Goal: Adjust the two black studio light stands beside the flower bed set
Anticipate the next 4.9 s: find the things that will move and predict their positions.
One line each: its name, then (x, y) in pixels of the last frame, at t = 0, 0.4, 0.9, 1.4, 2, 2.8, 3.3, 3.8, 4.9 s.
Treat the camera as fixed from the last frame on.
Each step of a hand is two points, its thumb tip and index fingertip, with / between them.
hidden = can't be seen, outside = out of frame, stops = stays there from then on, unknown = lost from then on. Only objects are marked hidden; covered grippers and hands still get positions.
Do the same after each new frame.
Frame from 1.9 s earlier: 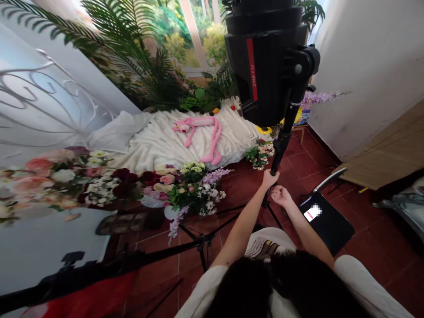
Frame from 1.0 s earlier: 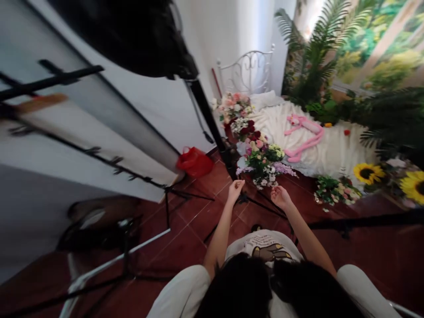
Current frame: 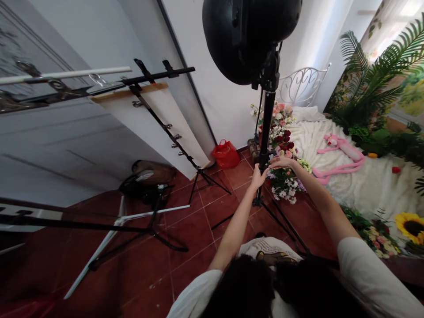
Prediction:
black light stand with dome lamp: (266, 137) (266, 137) (267, 131) (266, 127) (266, 127) (269, 165) stops
left hand: (269, 169)/(264, 166) (268, 169)/(263, 166) (265, 168)/(260, 163) (264, 167)/(263, 164) (265, 167)/(263, 164) (279, 193)/(278, 193) (366, 266)/(369, 253) (402, 291)/(398, 288) (395, 292)/(395, 285)

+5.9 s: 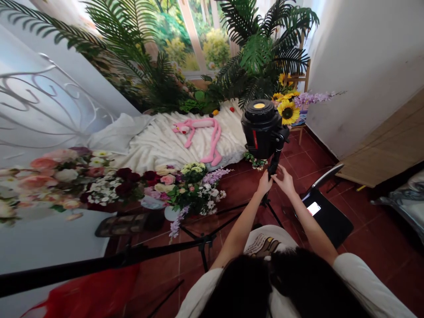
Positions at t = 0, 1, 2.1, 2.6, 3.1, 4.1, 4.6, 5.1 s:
black light stand with red-striped LED head: (276, 155) (252, 151) stops
black light stand with dome lamp: (99, 263) (99, 263) outside outside outside outside outside (95, 260)
left hand: (274, 176)/(273, 170) (240, 181)/(238, 175) (116, 268)/(100, 271) (102, 266)/(96, 262) (102, 265)/(96, 263) (123, 259)/(108, 263) (139, 256)/(130, 259) (211, 195)/(209, 194)
right hand: (272, 176)/(277, 165) (249, 189)/(247, 187) (118, 249)/(128, 244) (125, 248)/(117, 243) outside (114, 246)/(119, 240) (116, 238)/(127, 238) (231, 195)/(231, 199)

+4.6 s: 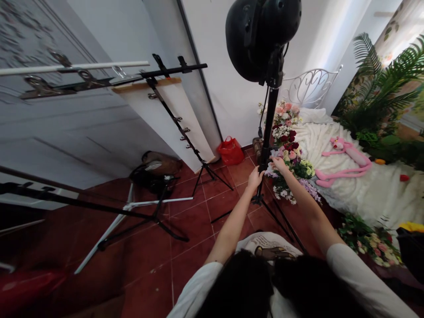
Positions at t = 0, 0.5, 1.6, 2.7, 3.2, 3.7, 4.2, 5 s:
black light stand with red-striped LED head: (413, 252) (413, 252) outside outside outside outside outside (407, 290)
black light stand with dome lamp: (268, 133) (277, 160) stops
left hand: (264, 171)/(261, 167) (307, 199)/(305, 196) (383, 293)/(381, 289) (387, 293)/(390, 287) (386, 293)/(387, 287) (385, 293)/(386, 286) (376, 283)/(380, 278) (265, 178)/(265, 176)
right hand: (273, 157)/(272, 161) (312, 220)/(308, 221) (371, 294)/(375, 299) outside (374, 302)/(376, 302) (376, 300)/(366, 297) (373, 296)/(352, 279) (278, 180)/(275, 182)

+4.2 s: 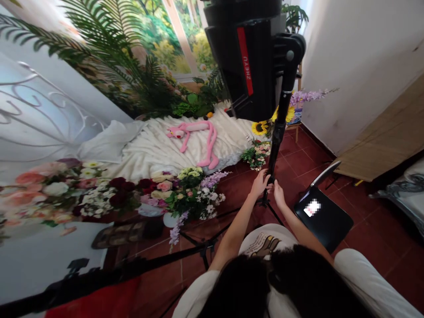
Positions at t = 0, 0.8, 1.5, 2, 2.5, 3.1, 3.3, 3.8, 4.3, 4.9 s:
black light stand with red-striped LED head: (279, 131) (268, 167) stops
black light stand with dome lamp: (86, 282) (86, 282) outside outside outside outside outside outside outside (116, 272)
left hand: (268, 176)/(267, 170) (151, 269)/(152, 263) (103, 278)/(99, 276) (105, 278)/(101, 276) (105, 279)/(96, 279) (111, 278)/(100, 279) (111, 278)/(100, 279) (111, 278)/(100, 278) (116, 279)/(104, 281) (217, 197)/(216, 195)
right hand: (274, 181)/(267, 187) (165, 245)/(168, 246) (118, 256)/(119, 252) (128, 253)/(118, 262) (58, 309)/(60, 294) outside (52, 286)/(51, 280) (103, 263)/(115, 253) (110, 246)/(119, 248) (239, 199)/(237, 201)

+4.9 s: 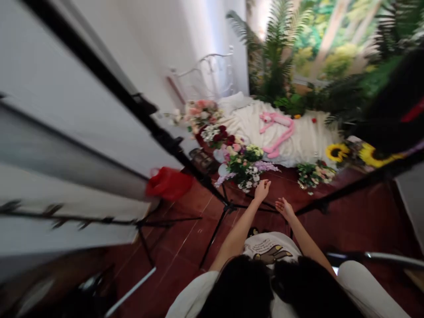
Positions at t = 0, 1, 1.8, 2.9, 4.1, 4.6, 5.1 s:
black light stand with red-striped LED head: (371, 178) (377, 170) (349, 189) (347, 192) stops
black light stand with dome lamp: (162, 137) (162, 137) (162, 137) (162, 137) (162, 137) (179, 138) (176, 139)
left hand: (270, 183)/(269, 181) (329, 202)/(331, 198) (326, 205)/(330, 200) (330, 205)/(328, 203) (244, 173)/(244, 169) (202, 184)/(198, 180) (202, 177)/(199, 174)
right hand: (282, 199)/(279, 199) (329, 214)/(331, 215) (333, 194)/(346, 191) (335, 214)/(334, 217) (258, 180)/(257, 178) (210, 167)/(211, 171) (211, 172)/(209, 166)

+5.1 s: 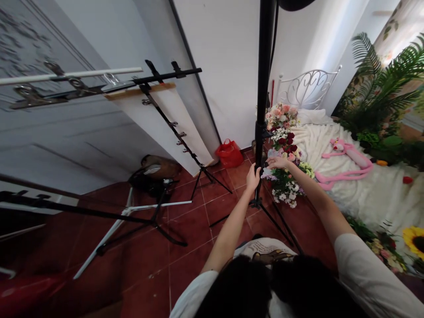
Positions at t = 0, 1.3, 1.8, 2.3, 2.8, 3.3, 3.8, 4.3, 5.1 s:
black light stand with dome lamp: (260, 130) (260, 136) (261, 137) (260, 140) (273, 173) stops
left hand: (259, 168)/(258, 163) (260, 169)/(258, 163) (260, 169)/(258, 163) (260, 170)/(258, 163) (290, 201)/(289, 194) (376, 298)/(378, 295) (377, 301)/(379, 300) (373, 297)/(378, 298) (379, 302)/(387, 298)
right hand: (267, 167)/(268, 162) (259, 166)/(260, 153) (266, 163)/(269, 162) unknown

